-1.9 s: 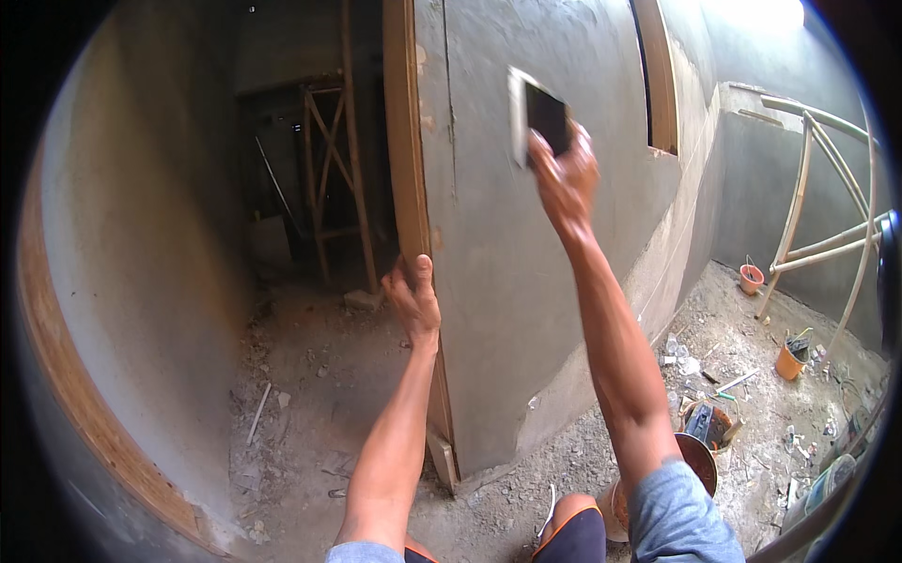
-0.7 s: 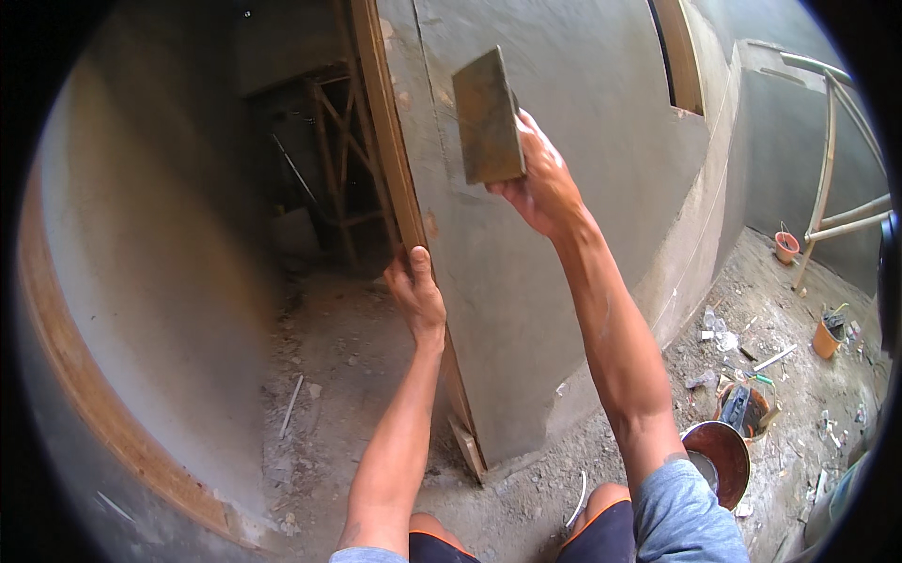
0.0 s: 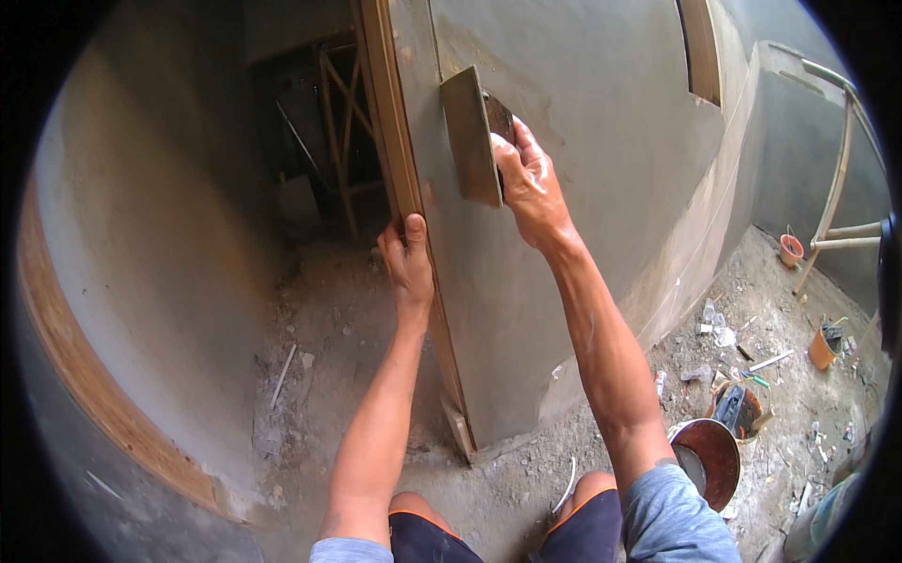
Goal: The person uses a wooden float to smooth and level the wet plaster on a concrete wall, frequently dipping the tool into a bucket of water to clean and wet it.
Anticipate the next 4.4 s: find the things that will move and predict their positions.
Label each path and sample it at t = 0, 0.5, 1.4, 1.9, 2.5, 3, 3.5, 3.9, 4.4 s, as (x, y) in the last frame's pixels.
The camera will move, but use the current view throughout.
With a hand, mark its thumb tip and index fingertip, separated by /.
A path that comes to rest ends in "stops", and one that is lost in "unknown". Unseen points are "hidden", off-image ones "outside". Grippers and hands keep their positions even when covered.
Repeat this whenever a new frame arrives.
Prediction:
wooden plastering float: (476, 137) (482, 225) (477, 134) (480, 188) (483, 214) (484, 242) (578, 280) (713, 493) (679, 508)
left hand: (413, 219)/(416, 229) (413, 217)/(418, 212) (418, 216)/(416, 219) (415, 216)/(419, 214) (413, 214)/(421, 213) (413, 217)/(420, 213) (402, 213)/(406, 217) (412, 204)/(412, 213) (405, 205)/(391, 197)
right hand: (492, 135)/(488, 118) (496, 231)/(494, 200) (491, 127)/(492, 121) (492, 184)/(493, 172) (493, 212)/(491, 198) (495, 242)/(493, 225) (593, 286)/(596, 268) (719, 485)/(727, 481) (673, 528)/(681, 517)

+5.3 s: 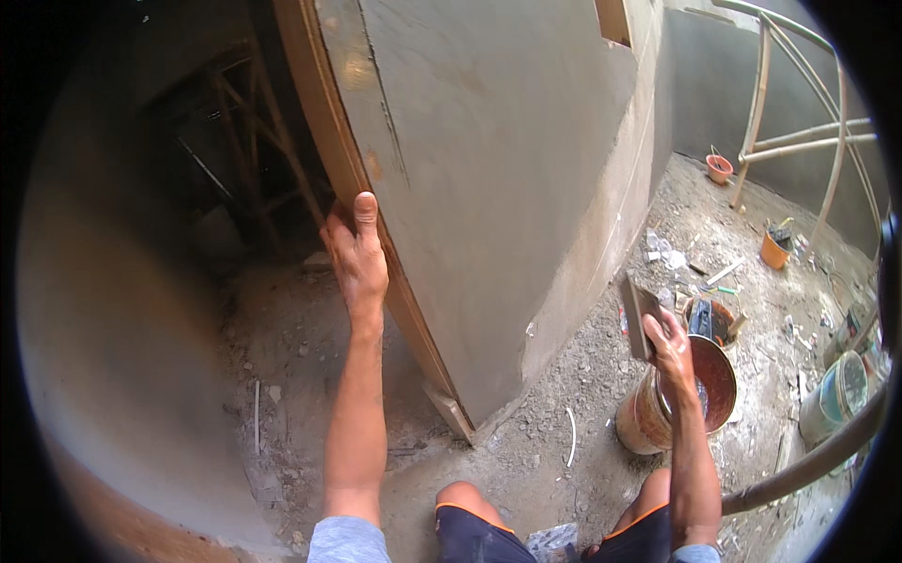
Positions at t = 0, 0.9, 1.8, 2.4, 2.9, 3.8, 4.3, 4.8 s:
wooden plastering float: (640, 315) (502, 460) (348, 188) (373, 147) (406, 195) (426, 238) (434, 254) (436, 267)
left hand: (366, 200)/(354, 202) (486, 460)/(501, 450) (337, 187)/(301, 154) (373, 125)/(339, 104) (410, 182)/(369, 158) (431, 235)/(391, 214) (439, 252)/(401, 229) (441, 270)/(404, 249)
right hand: (651, 319)/(651, 310) (510, 463)/(494, 475) (642, 403)/(662, 377) (639, 401)/(660, 376) stops

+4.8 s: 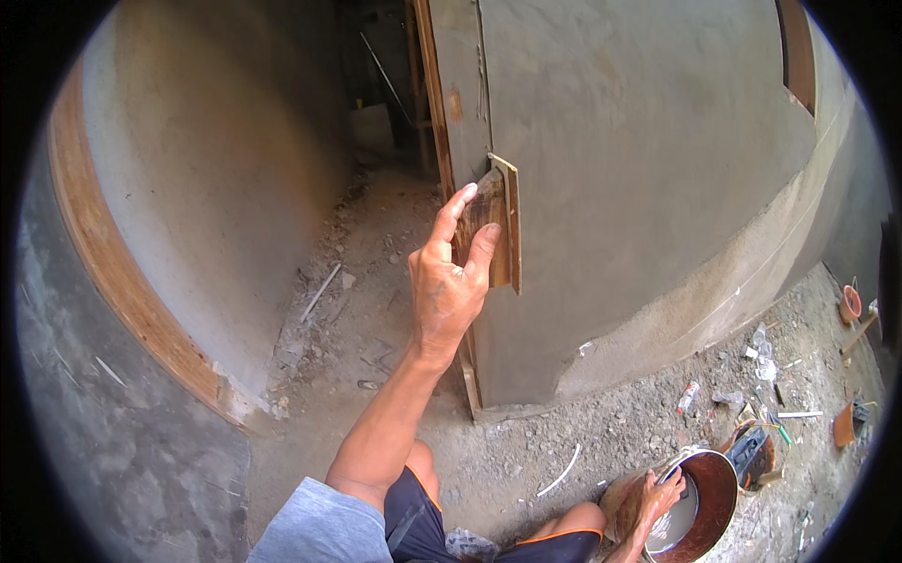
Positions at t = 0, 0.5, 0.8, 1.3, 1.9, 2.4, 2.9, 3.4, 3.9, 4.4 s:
wooden plastering float: (495, 222) (494, 238) (496, 249) (497, 267) (498, 283) (498, 290) (499, 302) (498, 317) (499, 345) (497, 360)
left hand: (498, 227)/(470, 191) (497, 245)/(472, 208) (494, 256)/(472, 220) (498, 275)/(474, 240) (497, 292)/(476, 259) (498, 302)/(474, 269) (500, 313)/(478, 282) (498, 327)/(478, 297) (497, 356)/(480, 328) (495, 372)/(481, 347)

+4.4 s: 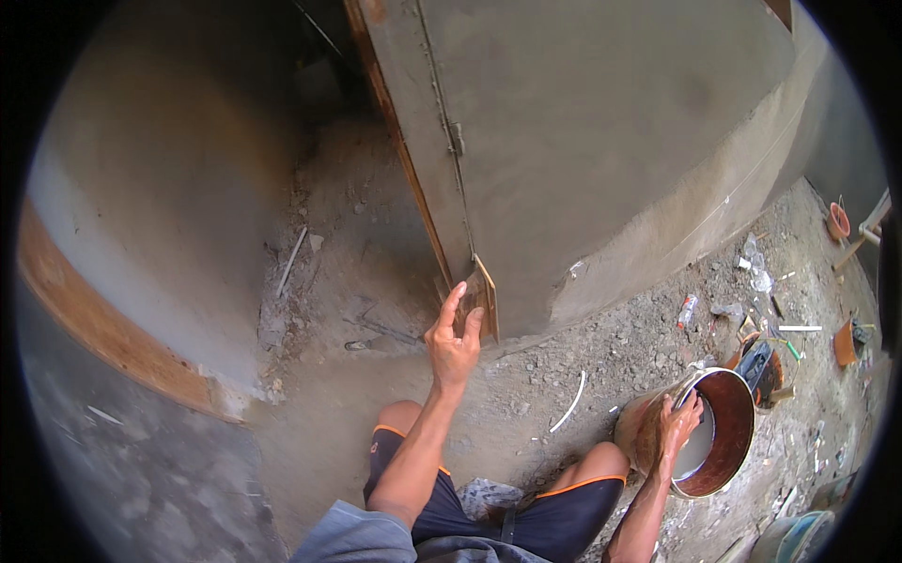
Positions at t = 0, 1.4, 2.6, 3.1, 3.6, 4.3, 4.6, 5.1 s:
wooden plastering float: (482, 297) (719, 425) (584, 200) (521, 168) (447, 128) outside hidden outside
left hand: (481, 310)/(461, 285) (344, 181)/(337, 161) outside outside outside unknown
right hand: (669, 399)/(696, 389) (723, 442)/(736, 437) (575, 230)/(605, 210) (518, 190)/(548, 179) (481, 141)/(511, 122) outside unknown

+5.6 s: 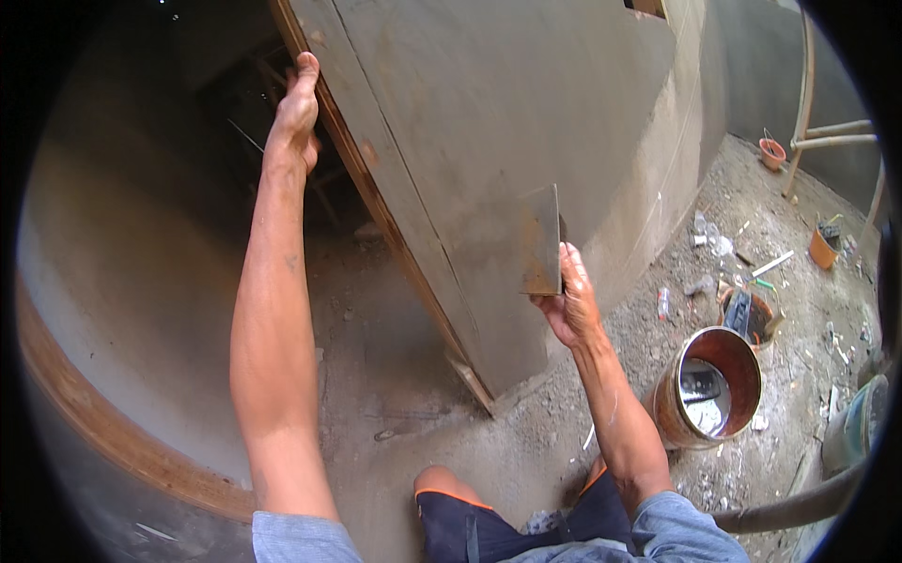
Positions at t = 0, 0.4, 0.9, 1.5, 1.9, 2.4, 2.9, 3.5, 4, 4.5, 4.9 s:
wooden plastering float: (541, 242) (530, 344) (466, 415) (445, 426) (276, 185) outside outside outside (336, 54) outside outside
left hand: (300, 52)/(309, 76) (466, 355)/(468, 337) (463, 426)/(468, 408) (442, 422)/(439, 407) (254, 187)/(233, 173) outside outside outside (340, 32)/(306, 22) outside outside
right hand: (560, 255)/(544, 251) (543, 351)/(518, 361) (632, 362)/(656, 349) (674, 367)/(687, 363) (657, 383)/(669, 378) (662, 384)/(668, 387) (656, 390)/(665, 391) (663, 384)/(670, 386) (665, 387)/(670, 387) (656, 387)/(665, 387) (658, 384)/(665, 384)

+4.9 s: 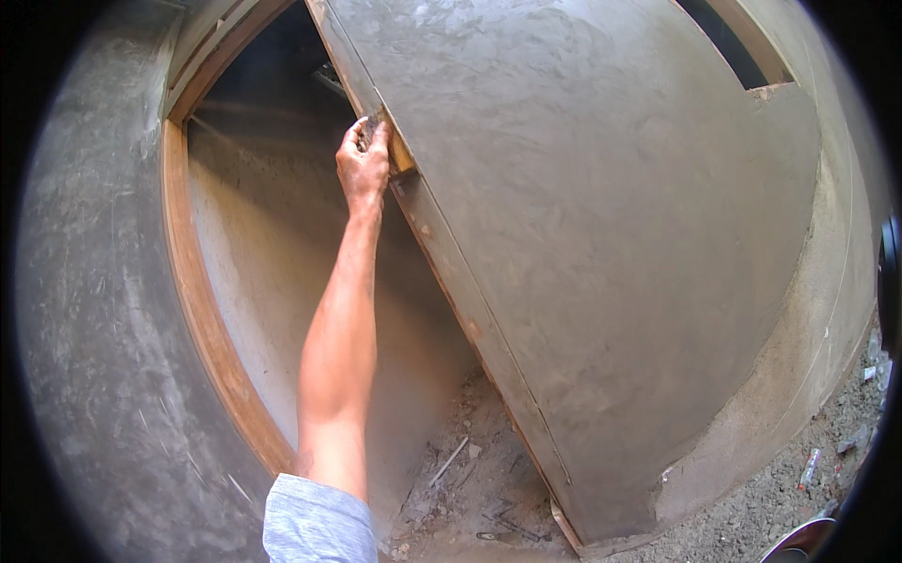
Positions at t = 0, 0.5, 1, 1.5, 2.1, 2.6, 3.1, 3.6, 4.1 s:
wooden plastering float: (390, 141) (378, 150) (422, 235) (470, 334) (392, 188) (423, 237) (469, 333) (494, 374) (505, 403)
left hand: (372, 131)/(358, 129) (370, 136)/(362, 133) (418, 224)/(401, 213) (472, 332)/(446, 310) (384, 175)/(375, 168) (419, 224)/(404, 213) (467, 329)/(449, 307) (489, 374)/(470, 350) (506, 404)/(483, 382)

